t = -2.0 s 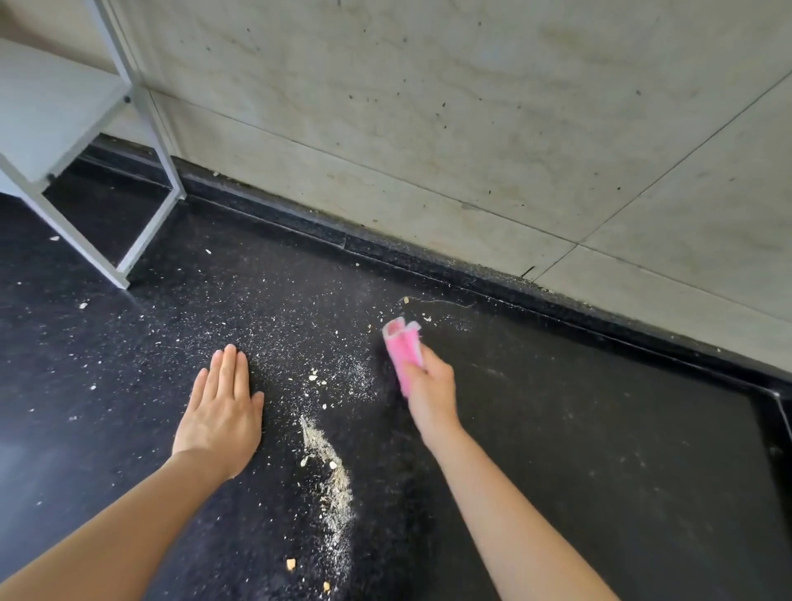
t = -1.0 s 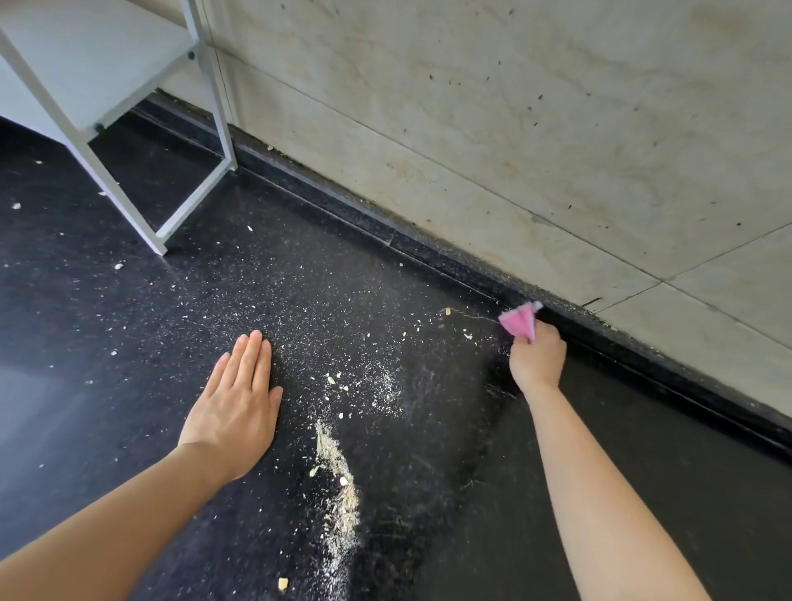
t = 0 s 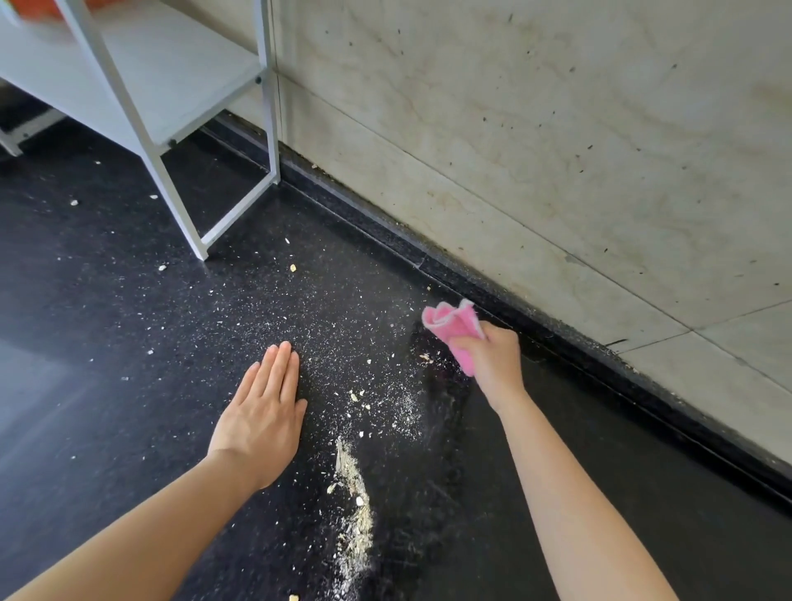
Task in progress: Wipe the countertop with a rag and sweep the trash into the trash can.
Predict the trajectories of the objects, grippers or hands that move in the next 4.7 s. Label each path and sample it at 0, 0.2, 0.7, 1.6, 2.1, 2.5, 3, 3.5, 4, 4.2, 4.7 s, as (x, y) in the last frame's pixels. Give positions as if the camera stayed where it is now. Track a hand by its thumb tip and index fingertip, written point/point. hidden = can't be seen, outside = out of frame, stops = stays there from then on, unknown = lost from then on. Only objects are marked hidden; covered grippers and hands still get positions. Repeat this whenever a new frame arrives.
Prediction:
pink rag: (454, 330) (541, 347) (484, 349) (453, 300) (377, 295) (343, 287) (341, 257) (330, 216) (269, 278) (302, 207) (267, 223)
left hand: (302, 394)/(288, 345) (302, 392)/(286, 344) (303, 392)/(287, 345) (292, 399)/(287, 346) (293, 396)/(284, 343) (127, 388)/(95, 349) (112, 389)/(94, 355) stops
right hand: (454, 345)/(446, 344) (547, 369)/(531, 367) (484, 354)/(470, 356) (473, 316)/(457, 324) (393, 302)/(373, 283) (367, 306)/(343, 268) (364, 277)/(341, 241) (335, 227)/(320, 232) (284, 286)/(261, 267) (307, 216)/(299, 207) (283, 240)/(265, 227)

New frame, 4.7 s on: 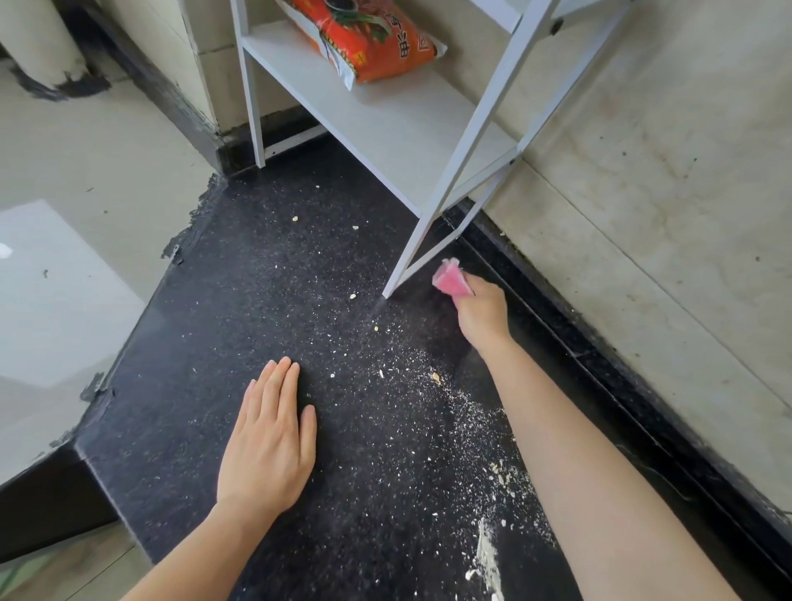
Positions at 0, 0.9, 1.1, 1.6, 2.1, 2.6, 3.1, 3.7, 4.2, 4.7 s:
pink rag: (450, 279) (599, 418) (493, 402) (641, 491) (463, 466) (628, 600) (451, 563) (428, 597) outside outside
left hand: (308, 407)/(289, 368) (305, 408)/(289, 372) (305, 410)/(288, 372) (306, 409)/(290, 371) (313, 411)/(291, 370) (303, 412)/(286, 374) (266, 461)/(278, 402) (202, 483)/(211, 412) stops
right hand: (462, 299)/(445, 281) (612, 452)/(605, 412) (506, 428)/(496, 379) (632, 470)/(641, 462) (458, 482)/(453, 444) outside/(635, 586) (442, 541)/(434, 532) outside/(434, 562) outside (308, 596)/(305, 581)

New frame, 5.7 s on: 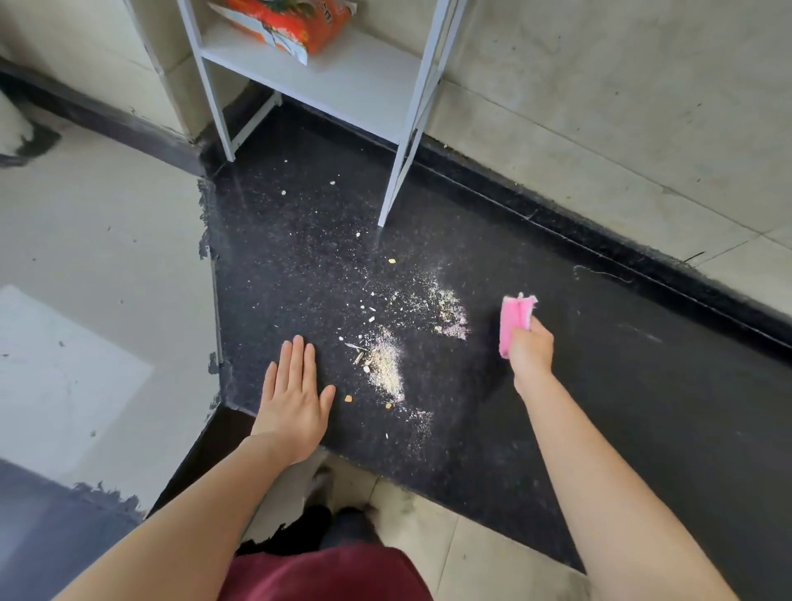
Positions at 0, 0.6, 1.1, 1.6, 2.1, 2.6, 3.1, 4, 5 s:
pink rag: (515, 321) (417, 312) (321, 406) outside outside outside outside (31, 373) outside
left hand: (327, 381)/(301, 342) (327, 380)/(306, 340) (222, 542)/(227, 548) outside outside outside outside outside outside
right hand: (512, 315)/(506, 307) (409, 304)/(401, 304) (303, 393)/(322, 442) outside (30, 485)/outside outside outside (78, 367)/(6, 346) outside

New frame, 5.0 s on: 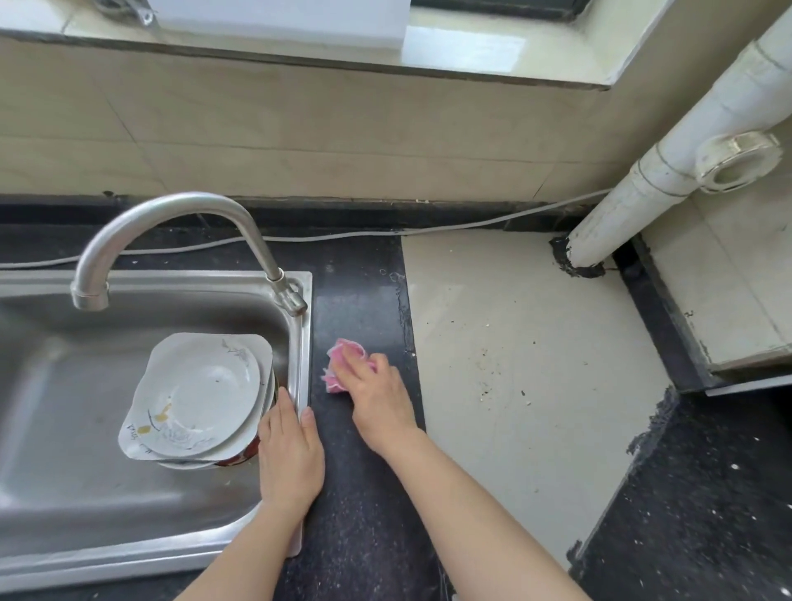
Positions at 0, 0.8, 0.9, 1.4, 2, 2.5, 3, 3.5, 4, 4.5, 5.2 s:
pink rag: (343, 366) (376, 305) (412, 296) (387, 259) (447, 262) (431, 272) (414, 292) (514, 357) (548, 432) (557, 486) (554, 275)
left hand: (303, 412)/(281, 393) (302, 411)/(280, 392) (301, 409)/(278, 388) (292, 326)/(276, 319) (290, 324)/(277, 316) (291, 321)/(276, 314) (292, 321)/(276, 315) (304, 339)/(278, 328) (356, 404)/(341, 366) (360, 406)/(343, 366) (459, 323)/(437, 303)
right hand: (361, 384)/(335, 349) (385, 325)/(371, 288) (425, 311)/(420, 275) (394, 270)/(391, 240) (460, 284)/(460, 244) (438, 297)/(441, 255) (423, 309)/(418, 275) (521, 383)/(521, 347) (546, 463)/(564, 423) (558, 522)/(575, 471) (559, 292)/(542, 285)

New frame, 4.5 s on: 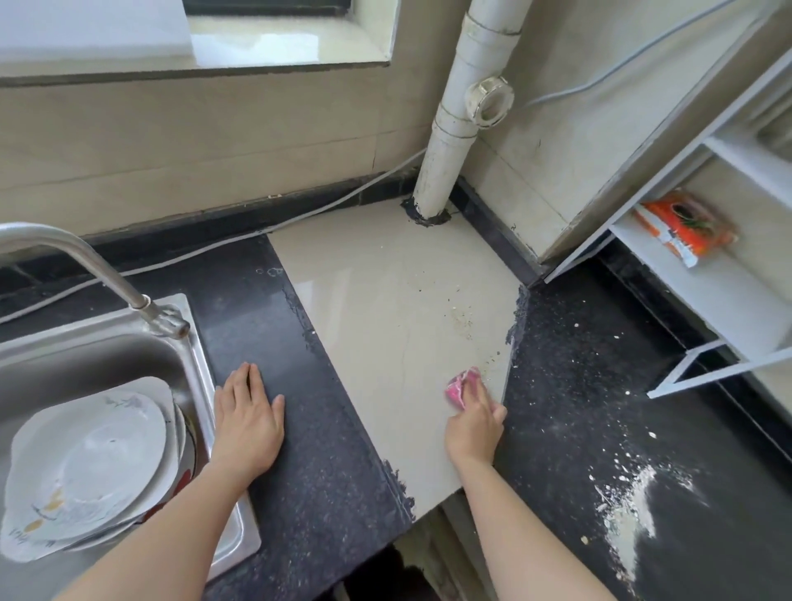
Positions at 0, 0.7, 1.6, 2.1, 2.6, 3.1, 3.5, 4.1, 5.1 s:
pink rag: (462, 388) (406, 226) (366, 214) (386, 215) (451, 301) (385, 281) (445, 322) (464, 328) (451, 216)
left hand: (275, 395)/(246, 367) (342, 290)/(319, 282) (340, 294)/(318, 285) (341, 292)/(318, 284) (339, 295)/(318, 284) (337, 297)/(318, 282) (337, 297)/(318, 282) (340, 298)/(320, 283) (414, 290)/(401, 278)
right hand: (470, 414)/(470, 371) (415, 238)/(399, 236) (379, 213)/(361, 211) (400, 215)/(379, 206) (466, 294)/(437, 292) (404, 281)/(383, 276) (458, 320)/(440, 318) (473, 328)/(457, 328) (460, 217)/(449, 215)

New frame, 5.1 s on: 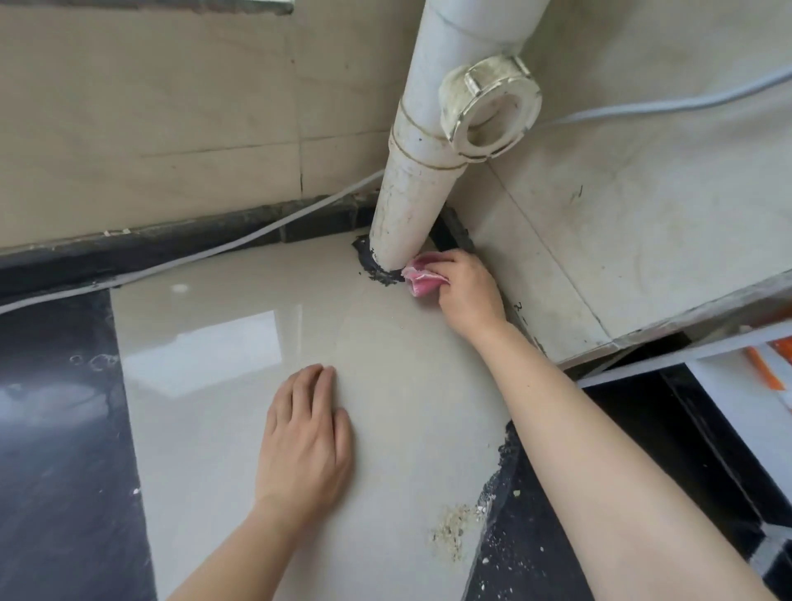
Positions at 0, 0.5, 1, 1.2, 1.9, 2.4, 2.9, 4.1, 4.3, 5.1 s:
pink rag: (423, 275) (481, 405) (422, 390) (472, 441) (504, 420) (520, 484) (516, 536) outside outside (506, 528)
left hand: (334, 411)/(324, 376) (334, 409)/(322, 375) (335, 411)/(323, 373) (336, 412)/(324, 373) (339, 412)/(327, 375) (338, 413)/(329, 378) (335, 411)/(330, 378) (344, 555)/(332, 494) (348, 556)/(333, 499) (362, 546)/(342, 501)
right hand: (436, 279)/(420, 271) (489, 401)/(476, 405) (433, 398)/(418, 381) (496, 430)/(463, 425) (527, 428)/(502, 401) (544, 483)/(507, 464) (555, 543)/(503, 520) outside outside (546, 571)/(503, 525)

